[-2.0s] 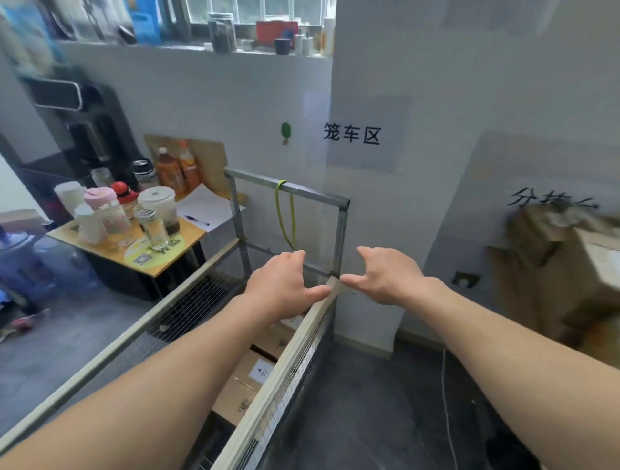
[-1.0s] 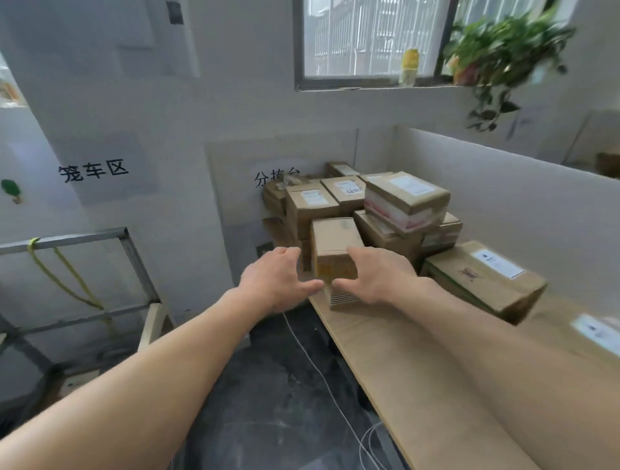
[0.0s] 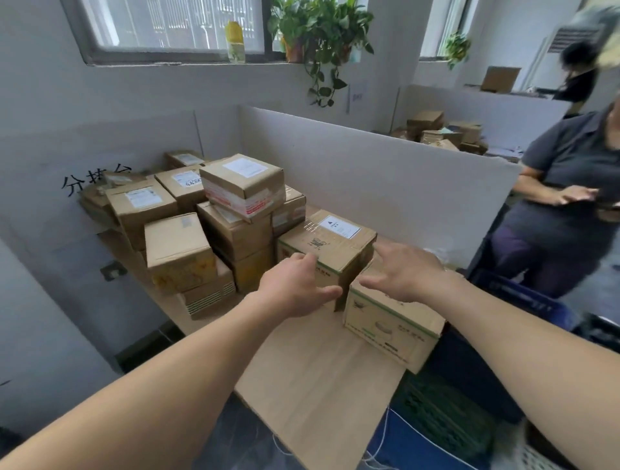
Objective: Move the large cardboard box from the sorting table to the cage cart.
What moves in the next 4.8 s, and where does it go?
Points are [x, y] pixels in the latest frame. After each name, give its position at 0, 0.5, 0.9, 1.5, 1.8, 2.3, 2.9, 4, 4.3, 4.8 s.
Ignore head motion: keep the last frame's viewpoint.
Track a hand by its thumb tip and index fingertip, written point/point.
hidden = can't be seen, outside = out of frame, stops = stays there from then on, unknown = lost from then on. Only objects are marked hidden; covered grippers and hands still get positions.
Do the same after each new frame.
large cardboard box with HEAVY label: [397, 315] [397, 315] [410, 295] [362, 336] [310, 389] outside outside outside outside outside
left hand: [343, 284]/[317, 253] [392, 281]/[365, 270] [390, 292]/[367, 283] [346, 340]/[315, 320] [296, 409]/[274, 404] outside unknown
right hand: [357, 277]/[367, 256] [408, 272]/[414, 260] [415, 284]/[425, 267] [376, 323]/[395, 300] [326, 368]/[350, 342] [108, 445]/[138, 412] outside outside outside outside

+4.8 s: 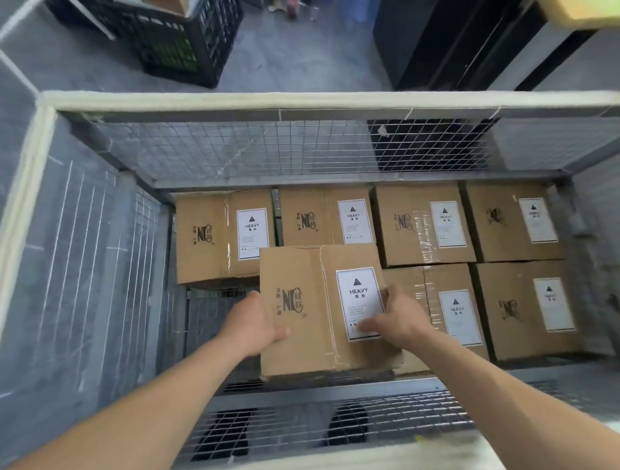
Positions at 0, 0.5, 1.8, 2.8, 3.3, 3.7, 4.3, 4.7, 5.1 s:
large cardboard box with HEAVY label: [327, 312] [331, 326] [337, 328] stops
left hand: [289, 329]/[266, 307] [280, 338]/[274, 327] unknown
right hand: [357, 327]/[381, 301] [372, 328]/[377, 305] unknown

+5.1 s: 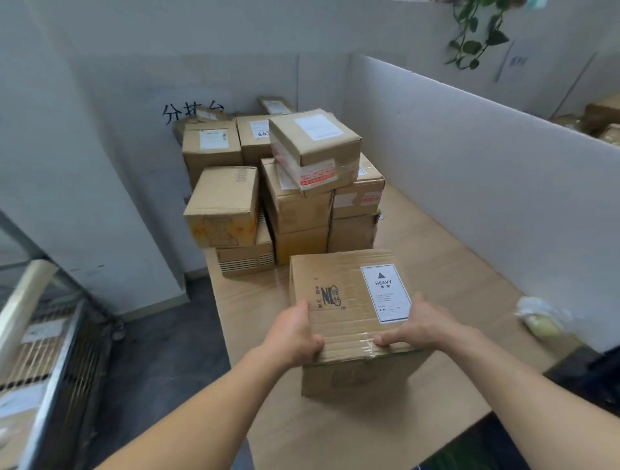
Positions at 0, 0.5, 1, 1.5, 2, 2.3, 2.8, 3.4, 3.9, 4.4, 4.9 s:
large cardboard box with HEAVY label: [356, 315] [260, 387] [197, 381] outside outside outside outside outside outside outside outside
left hand: [322, 337]/[314, 310] [210, 418]/[192, 378] [153, 396]/[111, 390] outside outside outside outside outside outside outside outside
right hand: [373, 341]/[412, 306] [266, 428]/[325, 364] [227, 374]/[257, 363] outside/[35, 342] outside outside outside outside outside outside outside

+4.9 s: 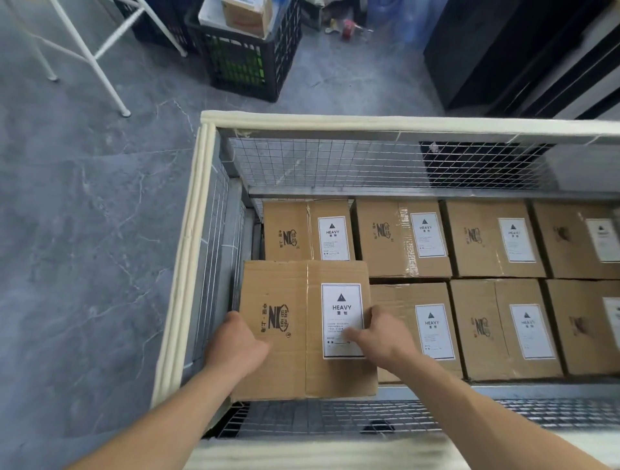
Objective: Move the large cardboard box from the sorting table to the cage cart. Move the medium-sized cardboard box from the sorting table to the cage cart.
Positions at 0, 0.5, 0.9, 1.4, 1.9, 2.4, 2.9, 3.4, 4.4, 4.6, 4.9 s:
large cardboard box with HEAVY label: [306, 329] [310, 316] [308, 320] [306, 314] [307, 327] [308, 327] [354, 384] [354, 384] hidden hidden hidden
left hand: [264, 338]/[238, 323] [268, 310]/[242, 303] [264, 320]/[240, 305] [261, 319]/[245, 301] [264, 338]/[246, 309] [287, 327]/[268, 296] [424, 268]/[406, 195] unknown
right hand: [347, 328]/[364, 323] [351, 293]/[364, 305] [344, 304]/[356, 310] [343, 308]/[357, 308] [343, 329]/[350, 318] [348, 328]/[349, 321] [464, 261]/[488, 246] unknown

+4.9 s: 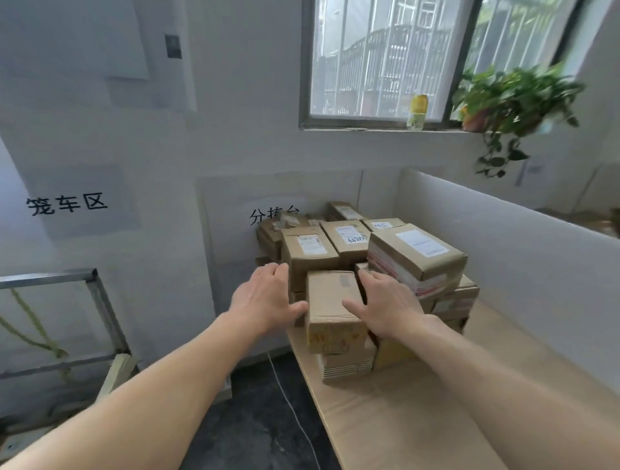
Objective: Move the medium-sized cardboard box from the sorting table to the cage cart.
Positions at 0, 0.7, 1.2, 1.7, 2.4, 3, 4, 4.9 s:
medium cardboard box with red-and-white tape: [417, 260] [417, 260] [415, 260] [412, 257] [301, 241] [50, 282] outside outside
left hand: [309, 298]/[289, 260] [400, 265]/[382, 244] [415, 258]/[395, 257] [417, 256]/[394, 253] [288, 243]/[270, 235] [13, 292]/outside outside outside
right hand: [341, 296]/[355, 271] [428, 259]/[443, 259] [437, 246]/[450, 250] [427, 251]/[438, 259] [308, 234]/[325, 235] [56, 274]/[92, 268] outside outside

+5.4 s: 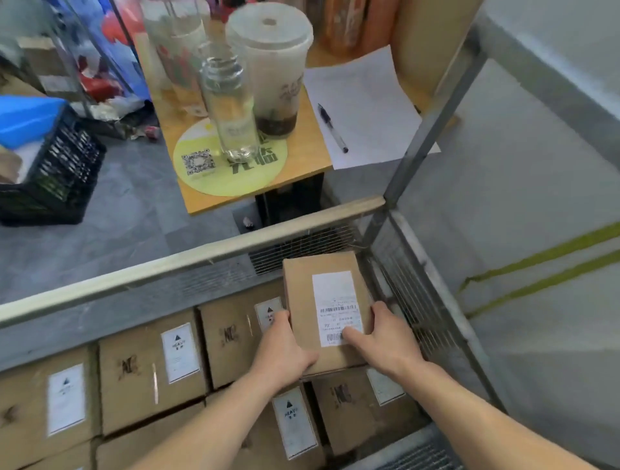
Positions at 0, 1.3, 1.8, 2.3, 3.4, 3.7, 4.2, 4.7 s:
medium cardboard box with red-and-white tape: [327, 312] [362, 294] stops
left hand: [319, 354]/[298, 316] [330, 333]/[318, 286] outside/[450, 417] unknown
right hand: [343, 328]/[361, 313] [355, 312]/[374, 292] outside unknown

